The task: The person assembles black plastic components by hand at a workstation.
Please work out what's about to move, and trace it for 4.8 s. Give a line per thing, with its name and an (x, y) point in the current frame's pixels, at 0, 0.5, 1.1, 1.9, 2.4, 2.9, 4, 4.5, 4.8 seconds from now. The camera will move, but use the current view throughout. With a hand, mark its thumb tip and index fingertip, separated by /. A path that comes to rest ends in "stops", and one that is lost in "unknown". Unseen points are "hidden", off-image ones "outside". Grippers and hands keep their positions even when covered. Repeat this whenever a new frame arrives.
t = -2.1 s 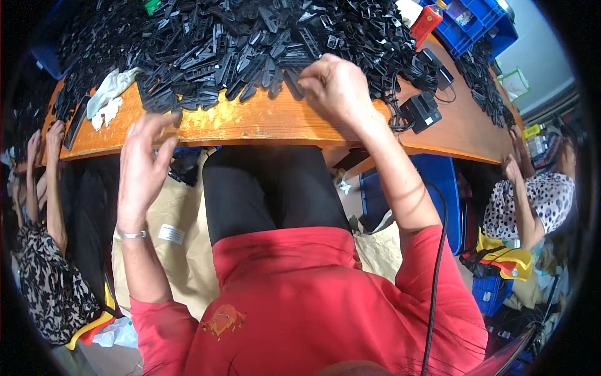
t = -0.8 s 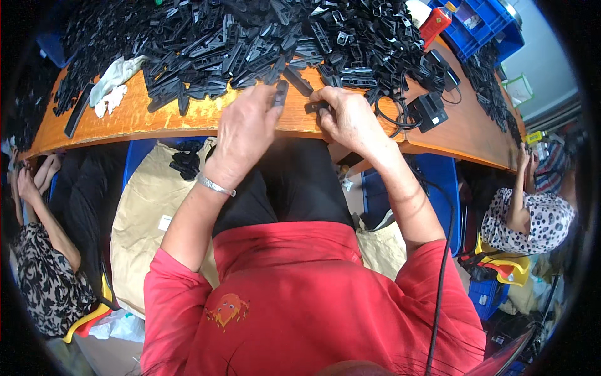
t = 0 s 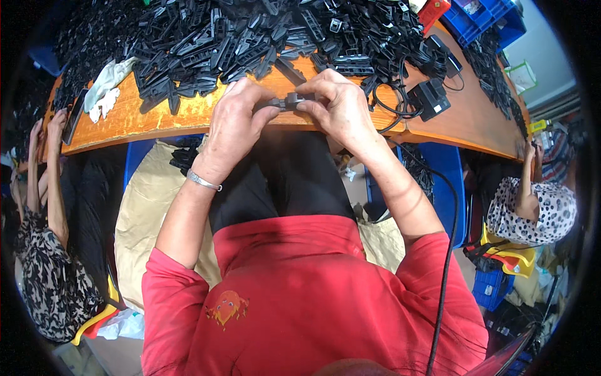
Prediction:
small black U-shaped spring: (296, 99) (277, 99) hidden hidden hidden hidden hidden hidden hidden
black plastic clip: hidden hidden (295, 80) (285, 103) (293, 104) (284, 106) (274, 108) (225, 138) (160, 191)
small black U-shaped spring: hidden hidden hidden hidden hidden (318, 80) (292, 98) hidden hidden
left hand: (272, 110)/(268, 95) (263, 109)/(257, 102) (284, 87)/(290, 71) (286, 108)/(281, 98) (289, 117)/(285, 108) (274, 112)/(273, 98) (261, 111)/(259, 104) (206, 147)/(202, 138) (150, 203)/(143, 191)
right hand: (301, 107)/(302, 91) (284, 106)/(280, 93) (322, 78)/(323, 67) (320, 81)/(318, 73) (317, 83)/(314, 77) (319, 85)/(318, 75) (297, 105)/(291, 91) (299, 150)/(292, 135) (344, 184)/(340, 178)

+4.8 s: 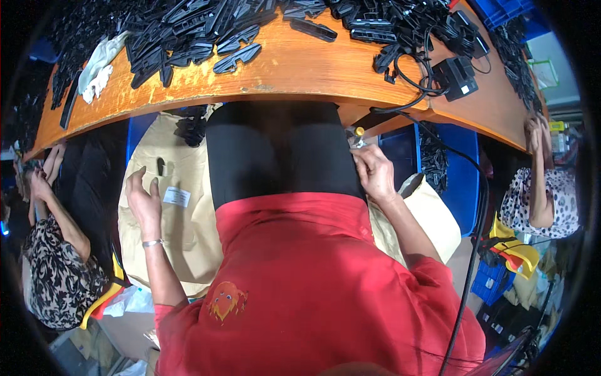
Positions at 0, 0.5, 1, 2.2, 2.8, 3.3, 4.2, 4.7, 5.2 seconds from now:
black plastic clip: (237, 58) (237, 58) (237, 58) (248, 54) (289, 51) (289, 49) (291, 61) stops
left hand: (151, 180)/(143, 169) (223, 215)/(234, 214) (233, 195)/(244, 198) (239, 68)/(240, 50) (284, 65)/(279, 33) (285, 61)/(284, 32) (276, 73)/(279, 54) (281, 71)/(281, 56) (278, 75)/(279, 59)
right hand: (357, 160)/(353, 153) (356, 196)/(357, 199) (409, 205)/(411, 207) (386, 90)/(388, 71) (341, 49)/(348, 31) (394, 48)/(399, 39) (375, 57)/(375, 45) (352, 60)/(345, 49) (349, 55)/(341, 47)

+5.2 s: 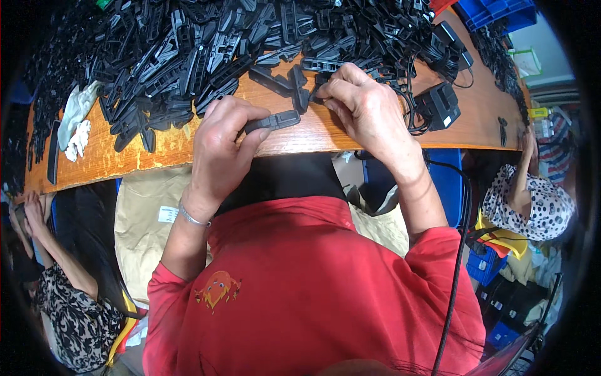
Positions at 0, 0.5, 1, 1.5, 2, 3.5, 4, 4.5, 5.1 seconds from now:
black plastic clip: (272, 121) (271, 124) (268, 132) (172, 197) hidden hidden hidden hidden hidden
small black U-shaped spring: (317, 97) (323, 93) (292, 126) hidden hidden hidden hidden hidden hidden
black plastic clip: (270, 82) (270, 82) (270, 82) (270, 82) hidden (186, 180) hidden hidden hidden
black plastic clip: (299, 88) (299, 88) (299, 88) (299, 88) (299, 88) (299, 88) (302, 96) (306, 104) (278, 117)
small black U-shaped spring: hidden hidden hidden hidden hidden hidden hidden (353, 85) (311, 105)
left hand: (262, 131)/(261, 116) (260, 133)/(258, 119) (262, 138)/(258, 131) (154, 193)/(151, 174) (281, 92)/(271, 83) (175, 194)/(171, 176) (327, 108)/(306, 91) (293, 127)/(285, 109) (264, 127)/(260, 115)
right hand: (333, 103)/(323, 94) (321, 109)/(324, 96) (298, 134)/(297, 122) (342, 121)/(333, 110) (354, 98)/(348, 85) (285, 148)/(276, 137) (350, 93)/(337, 81) (356, 94)/(349, 77) (317, 119)/(314, 102)

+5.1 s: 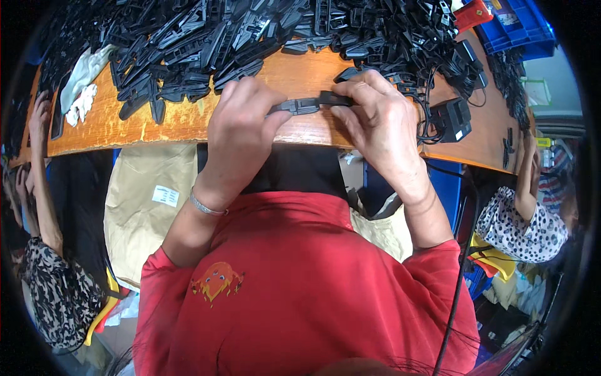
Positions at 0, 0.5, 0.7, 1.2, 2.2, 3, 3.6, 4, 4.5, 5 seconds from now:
black plastic clip: (296, 106) (294, 106) (270, 123) hidden hidden hidden hidden hidden hidden hidden
small black U-shaped spring: (334, 98) (307, 105) (281, 120) hidden hidden hidden hidden hidden hidden hidden
black plastic clip: (349, 74) (349, 74) (349, 74) (349, 74) (303, 101) (295, 99) hidden hidden hidden hidden
small black U-shaped spring: hidden hidden hidden (386, 80) (346, 95) (305, 97) hidden hidden hidden hidden
black plastic clip: hidden hidden hidden hidden hidden hidden (355, 50) (356, 51) (303, 77) (295, 106)
small black U-shaped spring: hidden hidden hidden hidden hidden hidden hidden hidden (361, 75) (324, 99)
left hand: (282, 113)/(281, 100) (288, 112)/(284, 99) (254, 129)/(251, 116) (330, 82)/(326, 73) (290, 109)/(288, 96) (292, 110)/(288, 101) (319, 79)/(329, 52) (341, 55)/(351, 42) (285, 89)/(287, 77) (284, 115)/(282, 104)
right hand: (338, 113)/(338, 96) (315, 111)/(309, 93) (296, 125)/(294, 114) (390, 87)/(390, 81) (349, 105)/(352, 88) (318, 108)/(313, 93) (378, 67)/(377, 59) (374, 67)/(372, 58) (358, 84)/(365, 70) (335, 108)/(332, 89)

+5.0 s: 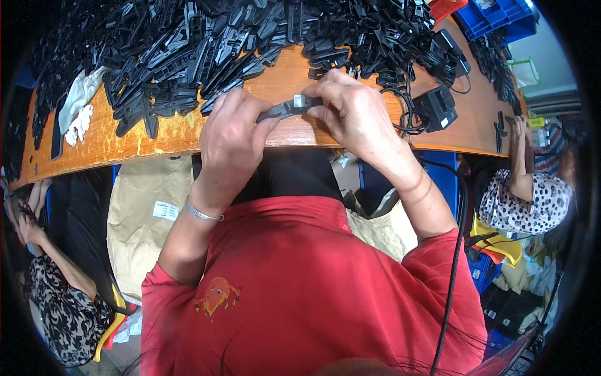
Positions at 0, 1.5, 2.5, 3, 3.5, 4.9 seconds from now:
small black U-shaped spring: hidden (314, 89) (285, 104) (263, 105) hidden hidden
left hand: (269, 120)/(266, 110) (246, 123)/(245, 107) (250, 122)/(244, 112) (247, 117)/(242, 109) (180, 129)/(181, 111) (281, 111)/(278, 107)
right hand: (317, 110)/(312, 91) (322, 93)/(320, 84) (291, 116)/(286, 99) (274, 107)/(266, 95) (332, 82)/(326, 70) (346, 94)/(340, 82)

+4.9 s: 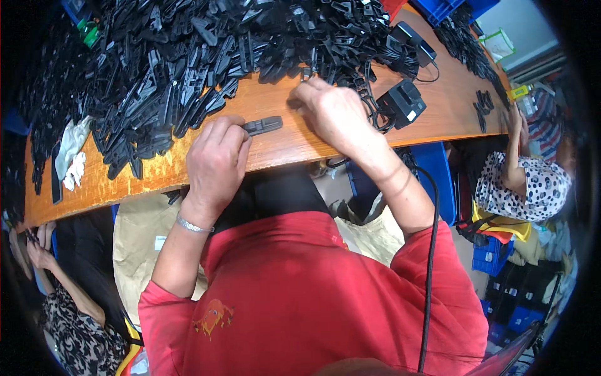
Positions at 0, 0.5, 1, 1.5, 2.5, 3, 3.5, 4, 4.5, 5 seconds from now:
black plastic clip: (261, 125) (254, 124) (249, 126) (200, 178) (205, 185) (218, 189) (210, 200) hidden hidden hidden
small black U-shaped spring: (295, 103) (278, 113) (259, 122) hidden hidden hidden hidden hidden hidden hidden
left hand: (247, 137)/(242, 135) (245, 133)/(239, 125) (250, 131)/(242, 127) (192, 192)/(184, 187) (196, 198)/(190, 194) (210, 199)/(203, 195) (202, 211)/(195, 207) (154, 223)/(154, 218) (274, 89)/(276, 73) (261, 98)/(261, 91)
right hand: (308, 109)/(300, 99) (283, 122)/(279, 106) (271, 129)/(266, 116) (312, 147)/(316, 117) (324, 190)/(325, 193) (336, 184)/(336, 183) (330, 195)/(328, 197) (449, 145)/(443, 141) (317, 107)/(313, 101) (441, 162)/(440, 161)

